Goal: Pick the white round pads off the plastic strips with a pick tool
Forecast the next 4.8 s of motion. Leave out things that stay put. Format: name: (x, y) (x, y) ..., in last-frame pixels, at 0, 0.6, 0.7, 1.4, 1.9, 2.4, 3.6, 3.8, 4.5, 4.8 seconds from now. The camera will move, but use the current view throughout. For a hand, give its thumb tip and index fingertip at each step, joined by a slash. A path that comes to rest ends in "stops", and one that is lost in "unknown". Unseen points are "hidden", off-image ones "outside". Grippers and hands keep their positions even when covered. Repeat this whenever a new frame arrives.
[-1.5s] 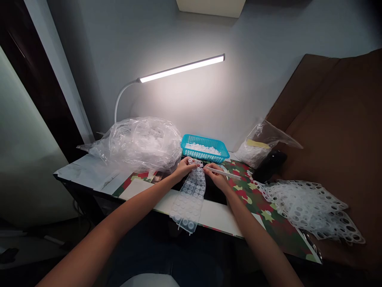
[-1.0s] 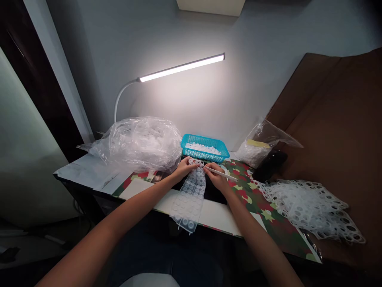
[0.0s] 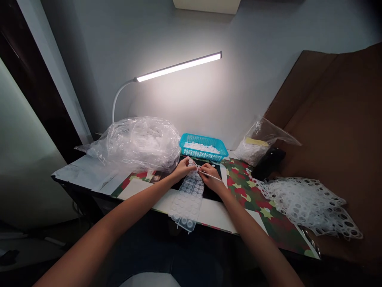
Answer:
white pick tool: (211, 175) (217, 171) (218, 172) (218, 175) (218, 176) (217, 175) (224, 171) (228, 169) (222, 171) (221, 171)
right hand: (199, 171)/(199, 176) (202, 166)/(202, 170) (203, 166)/(202, 171) (201, 167)/(201, 171) (201, 167)/(201, 172) (201, 167)/(201, 172) (211, 162)/(209, 166) (217, 161)/(215, 165) (208, 165)/(210, 171) (209, 166)/(210, 172)

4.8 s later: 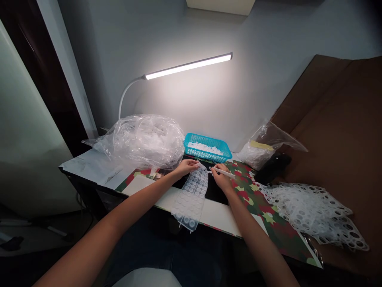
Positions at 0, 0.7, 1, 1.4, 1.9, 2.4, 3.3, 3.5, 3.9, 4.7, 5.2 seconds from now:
white pick tool: (225, 173) (217, 178) (218, 178) (218, 178) (217, 178) (215, 181) (230, 173) (228, 172) (215, 179) stops
right hand: (212, 167)/(214, 172) (203, 169)/(202, 172) (204, 169)/(202, 172) (203, 169)/(202, 172) (203, 169)/(203, 172) (204, 170)/(201, 172) (220, 164)/(220, 169) (215, 165)/(216, 170) (201, 171)/(200, 174) stops

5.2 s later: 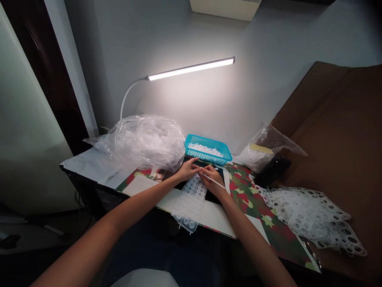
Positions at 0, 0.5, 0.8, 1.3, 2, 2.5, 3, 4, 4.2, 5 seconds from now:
white pick tool: (213, 181) (214, 182) (215, 181) (224, 176) (236, 176) (227, 174) (230, 175) (216, 181) (217, 184) (237, 176)
left hand: (201, 170)/(200, 159) (202, 168)/(199, 157) (203, 171)/(199, 159) (203, 174)/(201, 170) (204, 177)/(203, 177) (205, 171)/(199, 169) (205, 171)/(204, 167) (205, 179)/(207, 170) (205, 176)/(207, 168) (205, 177)/(207, 163)
right hand: (201, 173)/(199, 176) (202, 172)/(200, 174) (204, 171)/(201, 173) (212, 166)/(209, 170) (223, 163)/(220, 167) (216, 168)/(217, 174) (214, 167)/(214, 172) (203, 173)/(202, 177) (204, 173)/(202, 175) (224, 163)/(221, 166)

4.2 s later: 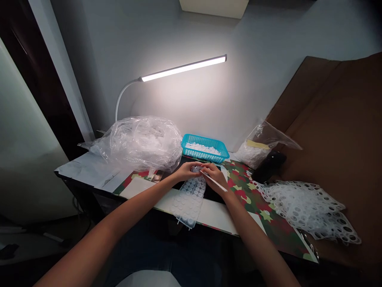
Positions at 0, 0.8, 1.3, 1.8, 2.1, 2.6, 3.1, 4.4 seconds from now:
white pick tool: (214, 182) (234, 173) (226, 174) (217, 177) (217, 177) (213, 183) (214, 183) (214, 177)
left hand: (203, 175)/(205, 167) (202, 176)/(204, 162) (201, 176)/(203, 160) (201, 178)/(201, 160) stops
right hand: (201, 172)/(199, 174) (220, 161)/(218, 164) (210, 167)/(211, 171) (201, 174)/(201, 177) (201, 174)/(200, 177) stops

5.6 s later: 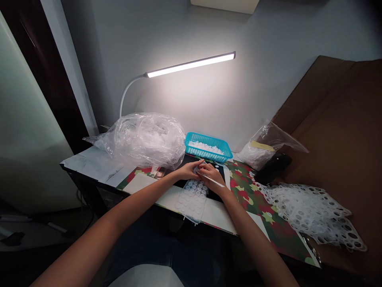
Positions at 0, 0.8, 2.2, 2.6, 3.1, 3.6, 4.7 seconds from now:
white pick tool: (211, 180) (213, 175) (233, 170) (236, 169) (231, 171) (221, 173) (238, 181)
left hand: (201, 180)/(205, 160) (202, 180)/(205, 161) (202, 179)/(202, 159) (202, 179)/(202, 159) (200, 172)/(201, 159) stops
right hand: (199, 173)/(197, 177) (199, 172)/(198, 177) (219, 166)/(220, 171) (220, 168)/(222, 172) (214, 168)/(215, 171) (205, 171)/(206, 175) (229, 191)/(228, 192)

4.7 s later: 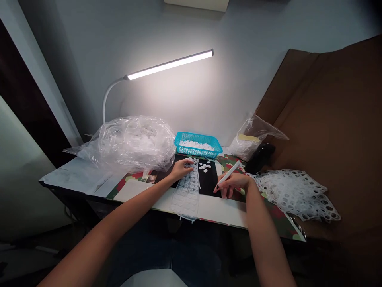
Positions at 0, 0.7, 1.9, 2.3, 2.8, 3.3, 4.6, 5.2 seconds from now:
white pick tool: (228, 175) (219, 168) (217, 165) (220, 167) (216, 169) (213, 171) (213, 170) (209, 172)
right hand: (221, 186)/(221, 187) (202, 167)/(203, 168) (209, 158)/(206, 161) (206, 163)/(208, 166) (200, 168)/(201, 170) (199, 167)/(199, 170) (198, 171)/(198, 173) (196, 172)/(198, 176)

